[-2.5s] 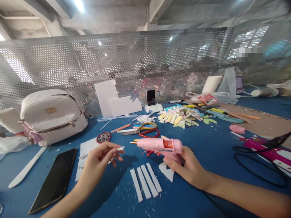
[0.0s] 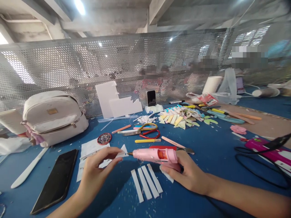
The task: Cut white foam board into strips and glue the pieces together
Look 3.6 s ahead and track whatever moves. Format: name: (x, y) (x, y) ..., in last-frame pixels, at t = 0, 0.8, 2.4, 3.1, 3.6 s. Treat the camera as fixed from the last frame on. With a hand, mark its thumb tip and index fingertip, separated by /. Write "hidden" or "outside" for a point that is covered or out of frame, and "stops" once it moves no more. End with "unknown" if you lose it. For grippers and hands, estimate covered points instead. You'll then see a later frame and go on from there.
pink hot glue gun: (158, 156) (159, 156) (158, 156) (164, 135) (191, 135)
small white foam triangle: (123, 152) (122, 152) (123, 152) (124, 167) hidden
left hand: (121, 156)/(122, 154) (119, 156)/(121, 153) (121, 157)/(122, 154) (122, 175)/(125, 172) unknown
right hand: (162, 166)/(162, 165) (162, 165)/(162, 164) (164, 165)/(160, 163) (168, 146)/(169, 151) (193, 143)/(202, 152)

